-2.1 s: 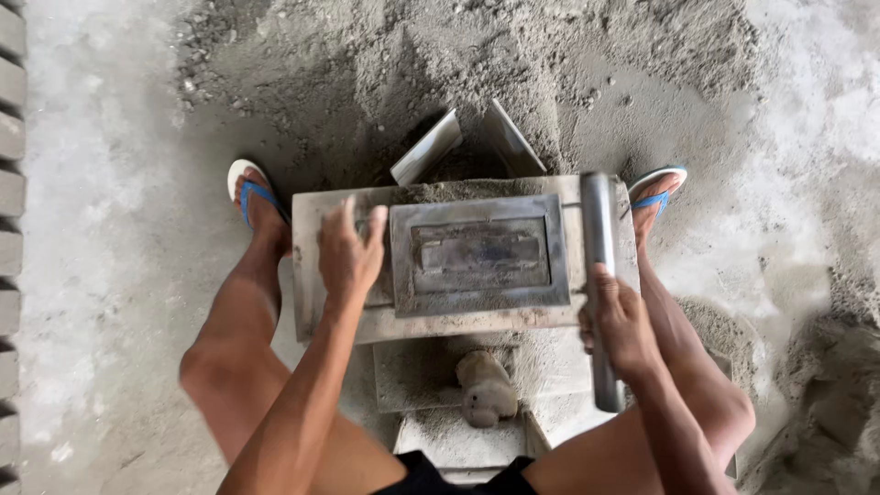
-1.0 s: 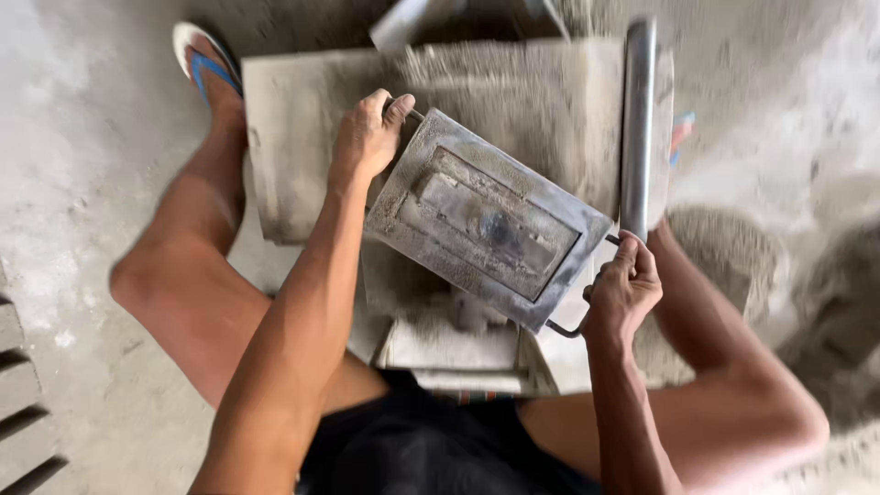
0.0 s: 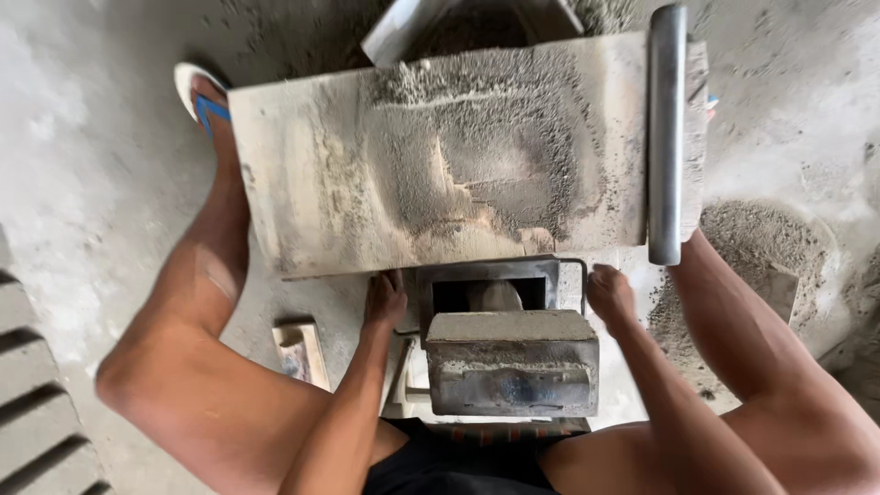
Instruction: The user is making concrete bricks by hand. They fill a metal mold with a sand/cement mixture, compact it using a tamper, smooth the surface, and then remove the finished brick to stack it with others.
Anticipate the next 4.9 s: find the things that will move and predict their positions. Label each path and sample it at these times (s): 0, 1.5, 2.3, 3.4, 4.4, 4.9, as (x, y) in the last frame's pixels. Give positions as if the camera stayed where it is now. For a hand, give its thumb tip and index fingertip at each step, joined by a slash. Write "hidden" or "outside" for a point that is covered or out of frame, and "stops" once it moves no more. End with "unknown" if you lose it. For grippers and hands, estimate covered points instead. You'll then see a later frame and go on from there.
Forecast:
rectangular metal mold with handles: (488, 292) (456, 308) stops
metal lid plate with raised center: (512, 381) (224, 212) (213, 248) stops
gray concrete brick: (510, 330) (510, 330) (512, 301) hidden hidden hidden
left hand: (399, 292)/(397, 289) (305, 194)/(265, 202) (398, 331)/(436, 331) unknown
right hand: (593, 281)/(590, 273) (290, 164)/(271, 143) (613, 325)/(586, 340) unknown

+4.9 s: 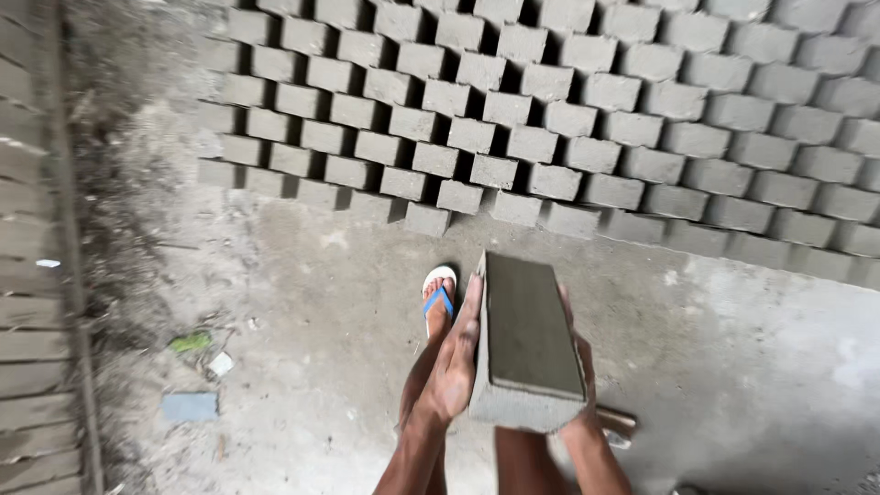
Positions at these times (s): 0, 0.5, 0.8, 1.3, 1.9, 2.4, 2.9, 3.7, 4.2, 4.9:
gray concrete brick: (527, 341) (414, 284) (399, 263) (400, 278) (352, 245) hidden hidden hidden hidden hidden
dark rectangular base plate: hidden hidden hidden hidden (369, 384) (482, 413) outside outside outside outside
left hand: (451, 329)/(479, 293) (317, 275)/(339, 234) (313, 246)/(335, 217) (317, 246)/(342, 247) (319, 361)/(342, 343) (392, 393)/(403, 391) outside/(804, 490) outside outside outside
right hand: (567, 342)/(564, 303) (451, 282)/(444, 262) (428, 246)/(412, 240) (416, 252)/(389, 250) (392, 354)/(384, 343) (521, 421)/(534, 397) outside outside outside outside

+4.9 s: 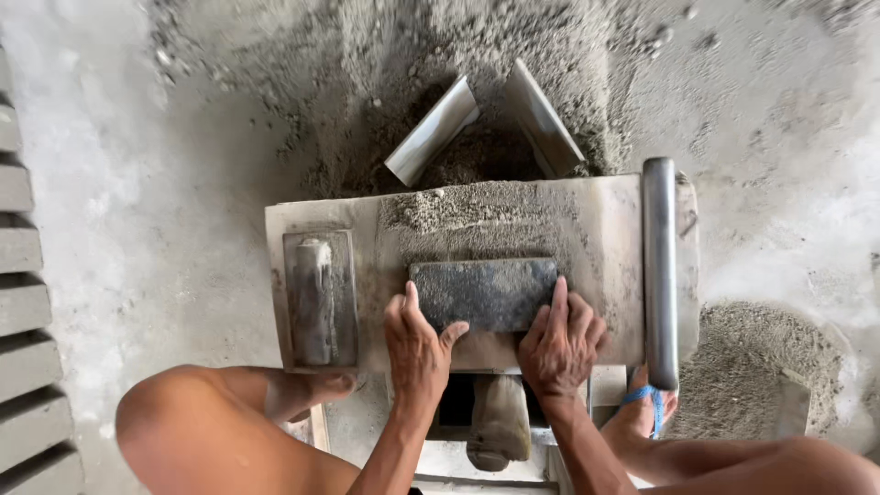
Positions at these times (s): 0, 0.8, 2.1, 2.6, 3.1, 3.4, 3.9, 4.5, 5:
rectangular metal mold with handles: (495, 408) (495, 408) (485, 305) (487, 271) stops
flat metal scraper: (432, 131) (432, 131) (432, 131) (432, 131) (434, 111) (437, 75) (436, 20) (422, 76) (408, 68)
flat metal scraper: (543, 120) (543, 120) (543, 120) (543, 120) (543, 120) (553, 50) outside (536, 68) (609, 62)
left hand: (469, 328)/(410, 289) (438, 431)/(433, 437) (333, 307)/(325, 298) (333, 266)/(325, 250) (422, 119)/(406, 112) (423, 82)/(424, 74) (428, 42)/(425, 53) (418, 104)/(420, 109) (397, 153)/(392, 115)
right hand: (548, 312)/(561, 283) (566, 430)/(554, 410) (648, 302)/(619, 306) (645, 248)/(625, 246) (558, 104)/(562, 86) (573, 47)/(571, 43) (531, 1)/(538, 30) (528, 85)/(539, 86) (607, 123)/(582, 139)

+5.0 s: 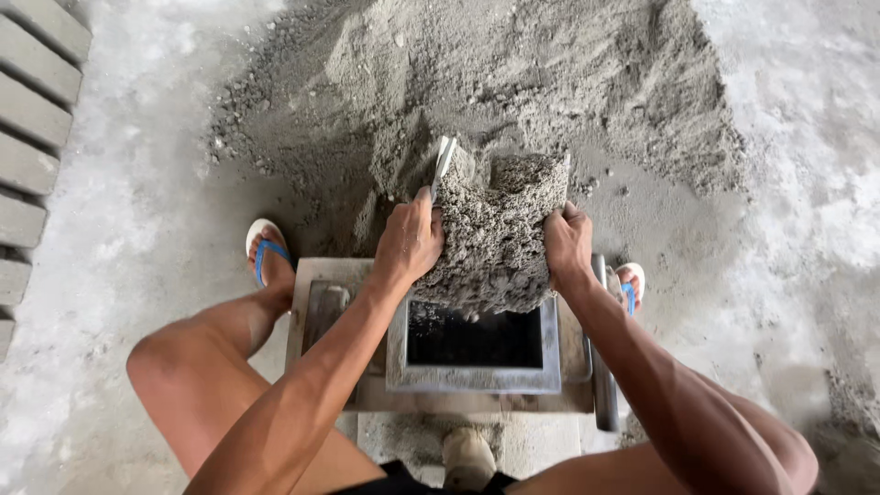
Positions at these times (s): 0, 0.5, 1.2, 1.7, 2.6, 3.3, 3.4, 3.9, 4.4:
flat metal scraper: (441, 179) (457, 224) (429, 211) (387, 201) (436, 280) (475, 279) (368, 228) (417, 173) (379, 183)
flat metal scraper: (558, 193) (563, 233) (527, 270) (491, 241) (526, 290) (480, 345) (595, 285) (517, 195) (451, 233)
left hand: (432, 224)/(429, 203) (442, 249)/(440, 229) (421, 235)/(427, 223) (387, 213)/(384, 201) (422, 335)/(419, 306) (445, 296)/(476, 284) (362, 245)/(365, 238) (412, 186)/(413, 196) (370, 186)/(372, 194)
right hand: (558, 227)/(543, 235) (566, 263)/(561, 273) (558, 276)/(557, 279) (490, 231)/(489, 230) (561, 334)/(526, 305) (531, 353)/(514, 348) (617, 326)/(597, 328) (531, 207)/(536, 206) (469, 232)/(460, 231)

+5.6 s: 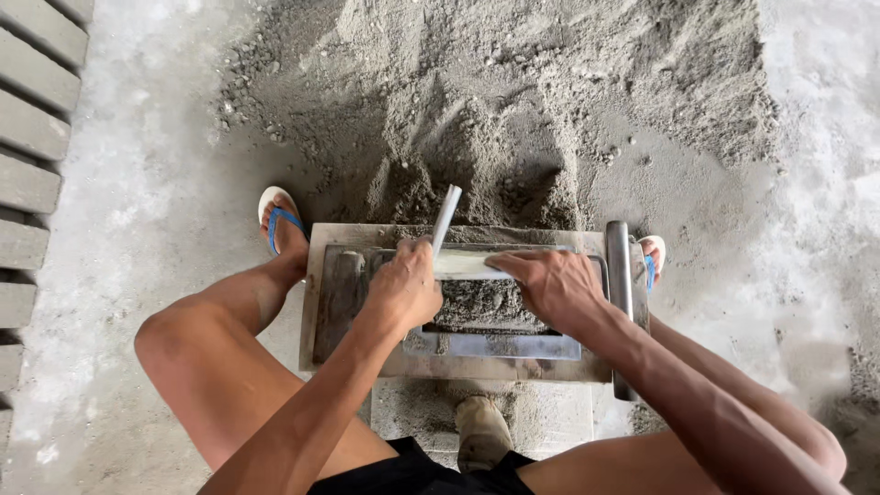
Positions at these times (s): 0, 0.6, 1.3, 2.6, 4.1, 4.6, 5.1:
flat metal scraper: (443, 227) (428, 246) (507, 281) (504, 267) hidden hidden (477, 179)
flat metal scraper: (474, 265) (558, 263) (498, 321) (502, 326) (454, 197) (489, 192) (525, 186)
wooden tamper block: (278, 457) (278, 457) (278, 457) (278, 457) (278, 457) (278, 457) (234, 379)
left hand: (434, 287)/(426, 258) (424, 292)/(419, 269) (481, 288)/(507, 281) (459, 285)/(491, 267) (349, 171)/(347, 176) (250, 423)/(227, 415) (217, 395)/(192, 380)
right hand: (528, 274)/(493, 270) (594, 287)/(578, 277) (553, 324)/(544, 332) (573, 347)/(555, 334) (440, 145)/(458, 164) (204, 401)/(198, 390) (158, 284)/(175, 303)

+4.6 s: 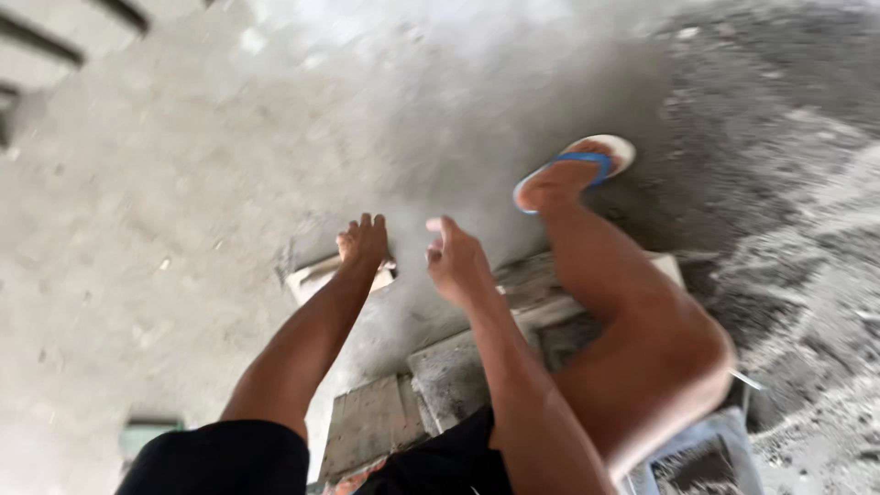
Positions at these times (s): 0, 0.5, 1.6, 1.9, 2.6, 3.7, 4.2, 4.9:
flat metal scraper: (720, 382) (747, 422) stops
wooden tamper block: (340, 276) (436, 237) outside outside (679, 470) (693, 462) (665, 452) (668, 458)
left hand: (393, 263)/(386, 232) (451, 261)/(448, 222) outside outside outside outside/(761, 494) outside/(739, 476) outside/(755, 486)
right hand: (442, 256)/(442, 234) (628, 212)/(601, 233) outside outside outside outside outside outside

